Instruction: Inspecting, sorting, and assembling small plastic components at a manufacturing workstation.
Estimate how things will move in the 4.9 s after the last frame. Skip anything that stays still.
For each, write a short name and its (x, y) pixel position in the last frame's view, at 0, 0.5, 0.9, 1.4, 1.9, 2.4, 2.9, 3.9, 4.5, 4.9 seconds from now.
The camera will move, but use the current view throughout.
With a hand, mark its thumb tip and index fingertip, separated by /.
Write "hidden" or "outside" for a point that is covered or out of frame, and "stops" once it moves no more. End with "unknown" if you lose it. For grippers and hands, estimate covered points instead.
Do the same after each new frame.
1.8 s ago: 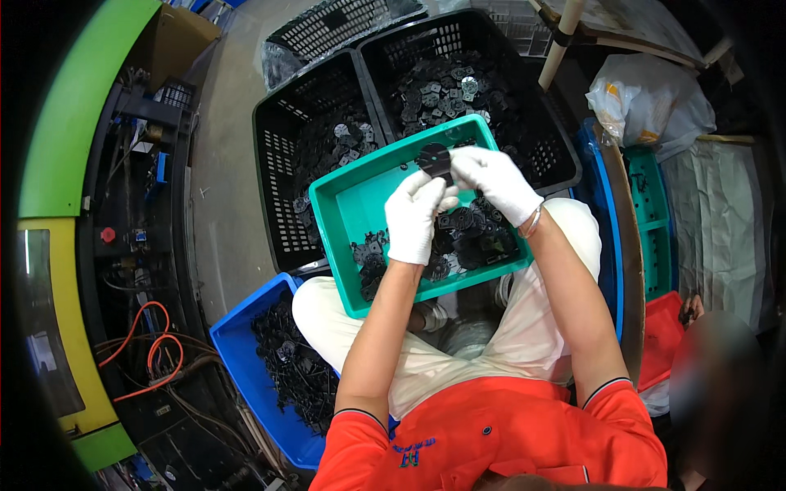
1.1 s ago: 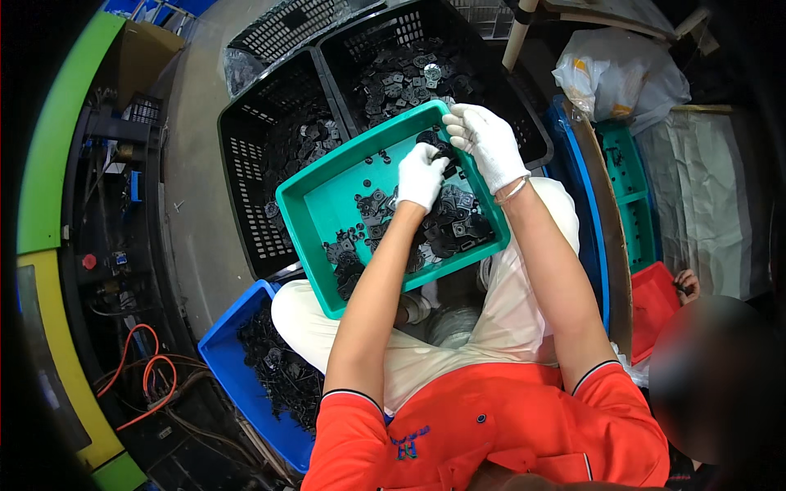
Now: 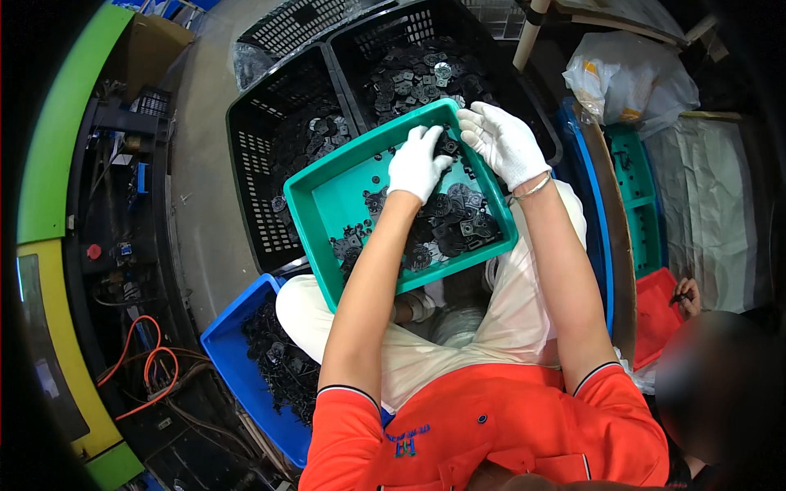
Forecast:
black round plastic part: hidden (424, 148) (422, 135) (412, 135) hidden hidden hidden hidden hidden hidden
black round plastic part: hidden hidden hidden hidden hidden (416, 155) (414, 135) (346, 156) hidden hidden
black round plastic part: hidden hidden hidden hidden hidden hidden hidden hidden (419, 187) (399, 172)
left hand: (446, 157)/(437, 131) (433, 160)/(431, 149) (401, 148)/(401, 134) (398, 145)/(398, 130) (455, 172)/(436, 153) (413, 151)/(423, 135) (411, 153)/(401, 136) (342, 155)/(352, 148) (413, 201)/(405, 184) (391, 186)/(401, 174)
right hand: (488, 105)/(472, 107) (456, 128)/(447, 118) (444, 135)/(436, 130) (434, 144)/(425, 144) (480, 110)/(465, 108) (430, 151)/(414, 161) (431, 141)/(428, 137) (431, 142)/(425, 143) (436, 188)/(430, 180) (413, 183)/(410, 175)

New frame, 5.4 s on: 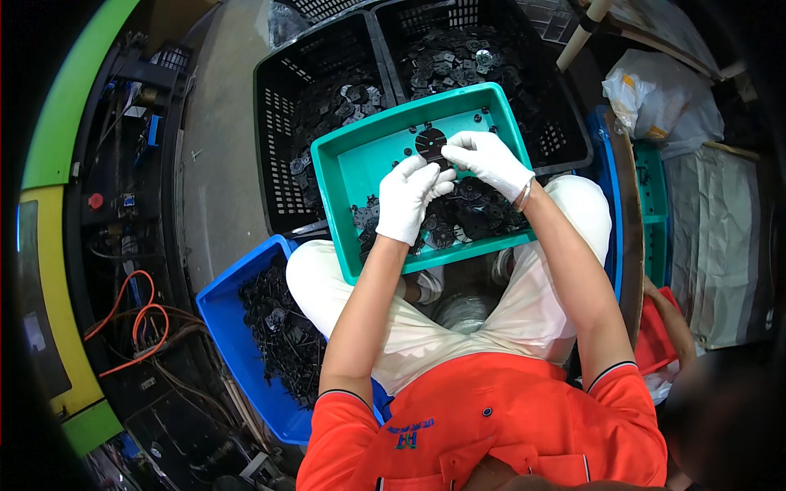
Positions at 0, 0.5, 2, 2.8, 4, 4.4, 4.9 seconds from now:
black round plastic part: (431, 145) (355, 101) hidden hidden hidden hidden hidden
black round plastic part: hidden hidden hidden hidden (434, 219) (429, 221) (362, 255)
left hand: (433, 165)/(435, 158) (365, 120)/(363, 117) (336, 284)/(330, 267) (281, 346)/(269, 337) (425, 240)/(417, 218) (420, 238)/(413, 220) (357, 259)/(362, 244)
right hand: (445, 150)/(446, 157) (456, 155)/(451, 155) (409, 235)/(408, 230) (494, 201)/(493, 192) (451, 238)/(447, 234) (441, 244)/(445, 239) (460, 222)/(456, 219)

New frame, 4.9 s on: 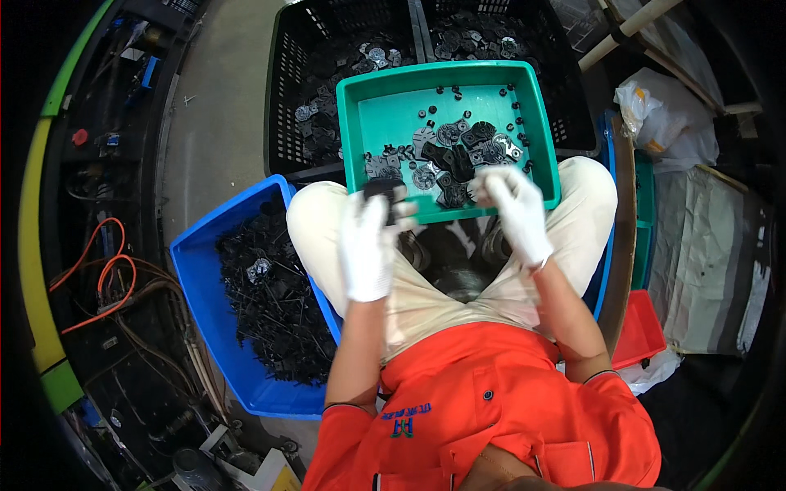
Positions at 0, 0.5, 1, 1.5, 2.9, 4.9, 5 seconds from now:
black round plastic part: (382, 196) (257, 286) (254, 291) (357, 230) hidden hidden hidden
black round plastic part: hidden (462, 149) (449, 174) (424, 177) (425, 164) (436, 151) (439, 150)
left hand: (377, 199)/(382, 186) (256, 290)/(247, 275) (258, 292)/(257, 284) (362, 219)/(360, 213) (276, 305)/(271, 296) (427, 163)/(421, 140) (424, 162)/(417, 140)
right hand: (483, 180)/(477, 177) (469, 163)/(466, 145) (473, 183)/(461, 161) (438, 184)/(435, 168) (429, 181)/(424, 175) (454, 156)/(449, 165) (450, 163)/(443, 171)

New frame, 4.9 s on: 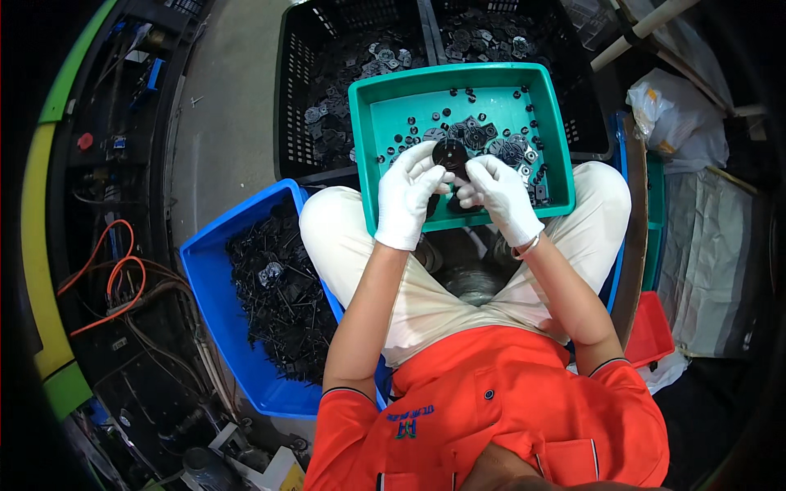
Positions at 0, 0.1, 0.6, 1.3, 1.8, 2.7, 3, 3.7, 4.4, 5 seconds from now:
black round plastic part: (451, 156) (453, 154) (439, 171) (450, 151) hidden hidden hidden hidden hidden hidden
left hand: (441, 169)/(435, 145) (439, 168)/(431, 145) (442, 177)/(425, 144) (424, 172)/(411, 150) (438, 156)/(424, 137) (445, 162)/(426, 142) (441, 165)/(428, 148) (466, 147)/(458, 128) (464, 151)/(453, 120) (458, 158)/(458, 132)
right hand: (469, 161)/(464, 170) (464, 168)/(457, 176) (462, 185)/(466, 160) (464, 166)/(462, 164) (441, 78)/(438, 78) (454, 155)/(446, 145) (455, 159)/(447, 147) (494, 132)/(493, 114) (485, 154)/(488, 140) (476, 163)/(486, 154)

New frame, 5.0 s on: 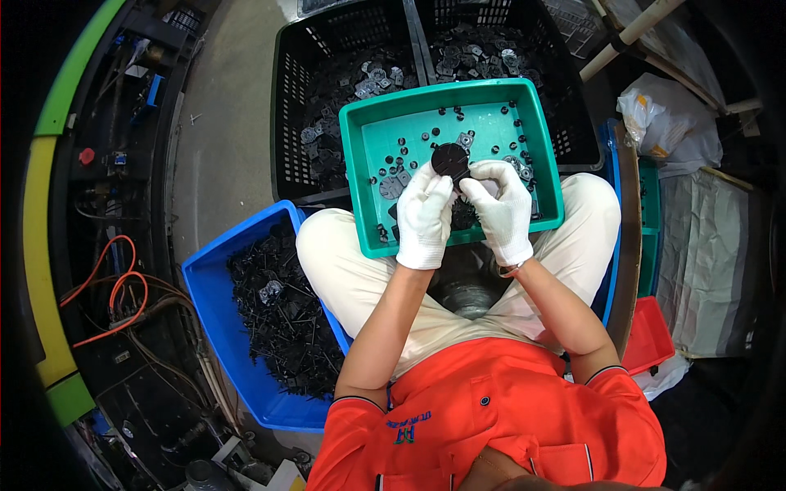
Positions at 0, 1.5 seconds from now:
left hand: (447, 178)/(447, 153) (463, 159)/(453, 140)
right hand: (465, 183)/(474, 173) (476, 150)/(466, 138)

